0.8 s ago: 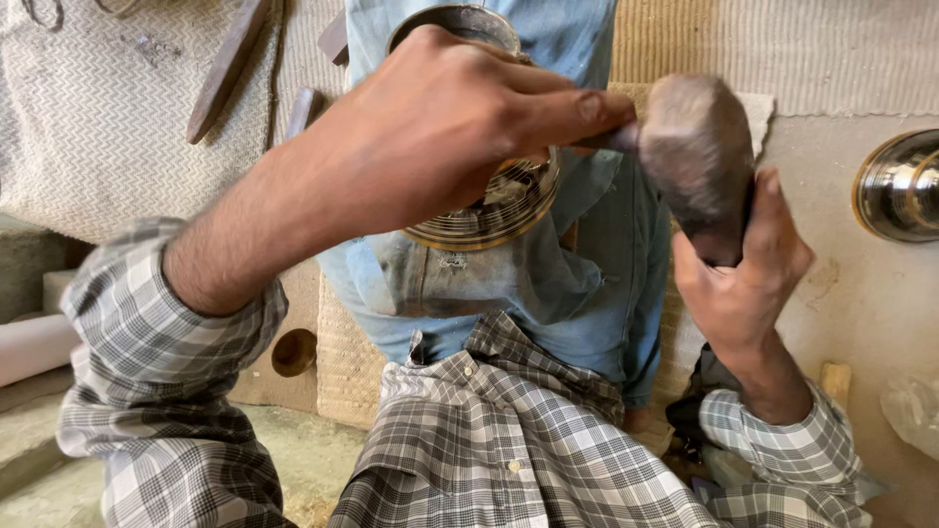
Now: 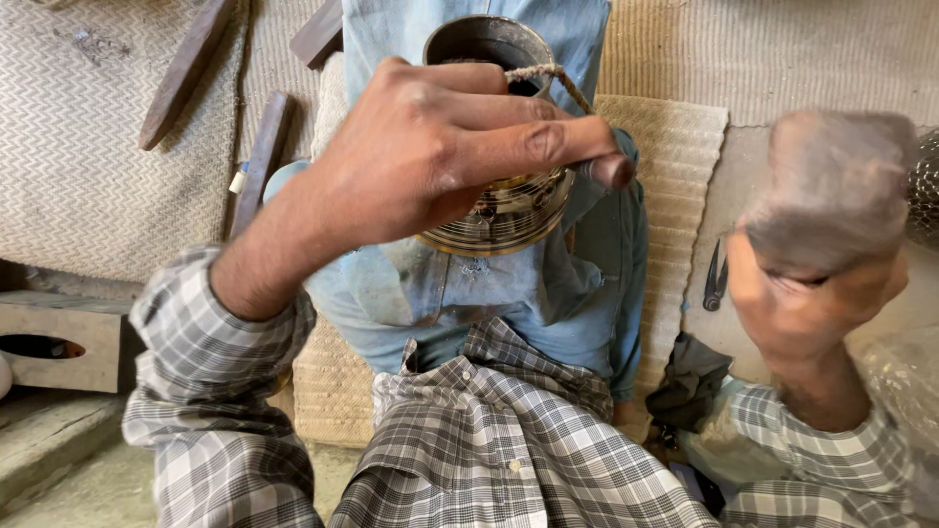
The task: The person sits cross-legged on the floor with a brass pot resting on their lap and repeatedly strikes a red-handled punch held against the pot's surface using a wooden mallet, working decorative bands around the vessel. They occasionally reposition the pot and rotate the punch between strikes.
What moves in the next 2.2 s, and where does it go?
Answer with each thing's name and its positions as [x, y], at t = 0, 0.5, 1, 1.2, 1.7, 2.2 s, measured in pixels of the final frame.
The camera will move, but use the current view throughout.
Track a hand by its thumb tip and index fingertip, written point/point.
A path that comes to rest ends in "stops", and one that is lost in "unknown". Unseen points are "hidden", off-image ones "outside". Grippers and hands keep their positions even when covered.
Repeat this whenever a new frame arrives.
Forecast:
dark wooden mallet: [822, 213] [831, 131] [614, 185] [597, 209] [641, 190] [857, 130]
red-handled metal punch: [596, 167] [487, 128] hidden hidden hidden [536, 137]
left hand: [532, 146]/[598, 139] [483, 130]/[501, 103] [460, 179]/[390, 133] [453, 185]/[384, 142] [483, 183]/[445, 117] [486, 149]/[529, 112]
right hand: [745, 228]/[792, 206] [783, 202]/[784, 126] [772, 209]/[693, 152] [783, 215]/[690, 156] [803, 216]/[708, 177] [755, 196]/[804, 100]

